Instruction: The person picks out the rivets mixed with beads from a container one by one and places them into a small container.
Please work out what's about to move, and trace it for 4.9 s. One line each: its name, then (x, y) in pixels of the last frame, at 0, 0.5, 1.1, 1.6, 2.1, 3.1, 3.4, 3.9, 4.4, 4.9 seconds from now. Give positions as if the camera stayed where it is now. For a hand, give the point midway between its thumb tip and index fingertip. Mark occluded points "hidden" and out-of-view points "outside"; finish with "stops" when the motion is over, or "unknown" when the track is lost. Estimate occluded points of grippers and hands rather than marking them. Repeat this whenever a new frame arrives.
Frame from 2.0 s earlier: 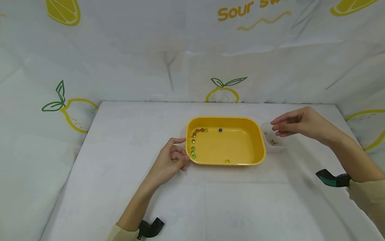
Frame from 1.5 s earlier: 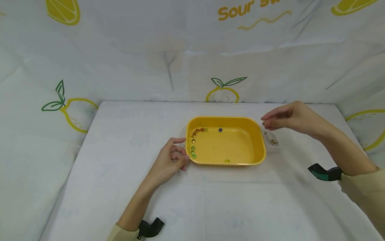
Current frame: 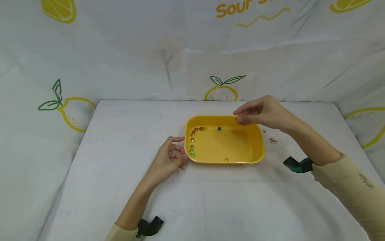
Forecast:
right hand: (241, 118) (228, 122) (219, 121) (212, 123) (207, 126) (198, 131) (197, 133) (198, 135) stops

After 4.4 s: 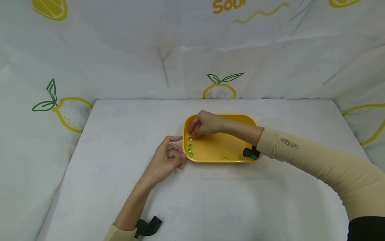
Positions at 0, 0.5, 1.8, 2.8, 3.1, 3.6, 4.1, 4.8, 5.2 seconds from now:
small gold rivet: hidden hidden hidden hidden (191, 139) (193, 134) (195, 130) (208, 125) (215, 123)
right hand: (195, 135) (195, 136) (194, 137) (195, 140) (196, 138) (198, 134) (203, 130) (215, 128) (222, 125)

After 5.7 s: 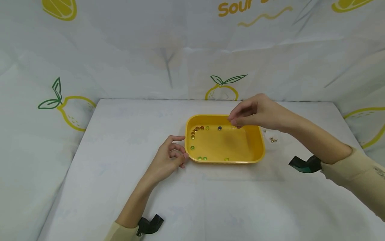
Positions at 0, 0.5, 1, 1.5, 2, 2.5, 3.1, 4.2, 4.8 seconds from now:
small gold rivet: (229, 120) (241, 120) (255, 120) (266, 121) (271, 122) (272, 125) (273, 127) stops
right hand: (237, 123) (248, 123) (263, 123) (274, 123) (279, 123) (281, 126) (281, 129) stops

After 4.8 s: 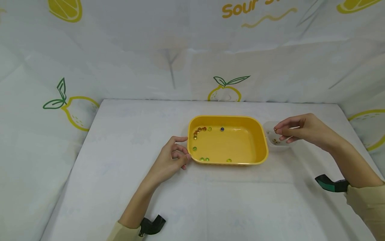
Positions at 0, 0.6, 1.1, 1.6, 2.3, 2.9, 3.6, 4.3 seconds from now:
right hand: (282, 131) (282, 132) (282, 128) (279, 124) (272, 122) (264, 120) (251, 119) (236, 121)

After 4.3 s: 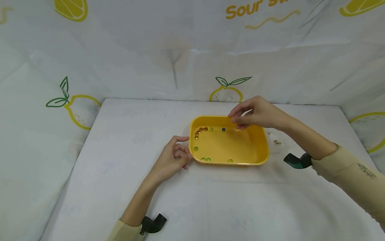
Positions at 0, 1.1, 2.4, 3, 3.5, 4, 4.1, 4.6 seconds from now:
right hand: (237, 121) (220, 122) (207, 132) (205, 134) stops

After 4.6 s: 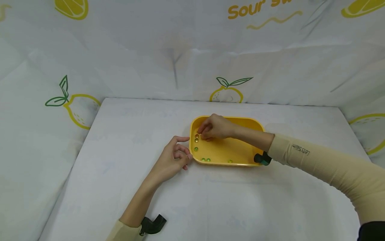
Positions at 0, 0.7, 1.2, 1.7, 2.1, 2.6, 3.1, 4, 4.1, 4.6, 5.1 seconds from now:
small gold rivet: (200, 135) (200, 137) (202, 139) (203, 135) (205, 130) (208, 128) (216, 124) (234, 121) (237, 121) (252, 120) (269, 121)
right hand: (205, 136) (206, 138) (208, 141) (210, 136) (212, 131) (216, 130) (224, 126) (242, 123) (244, 123) (260, 122) (278, 122)

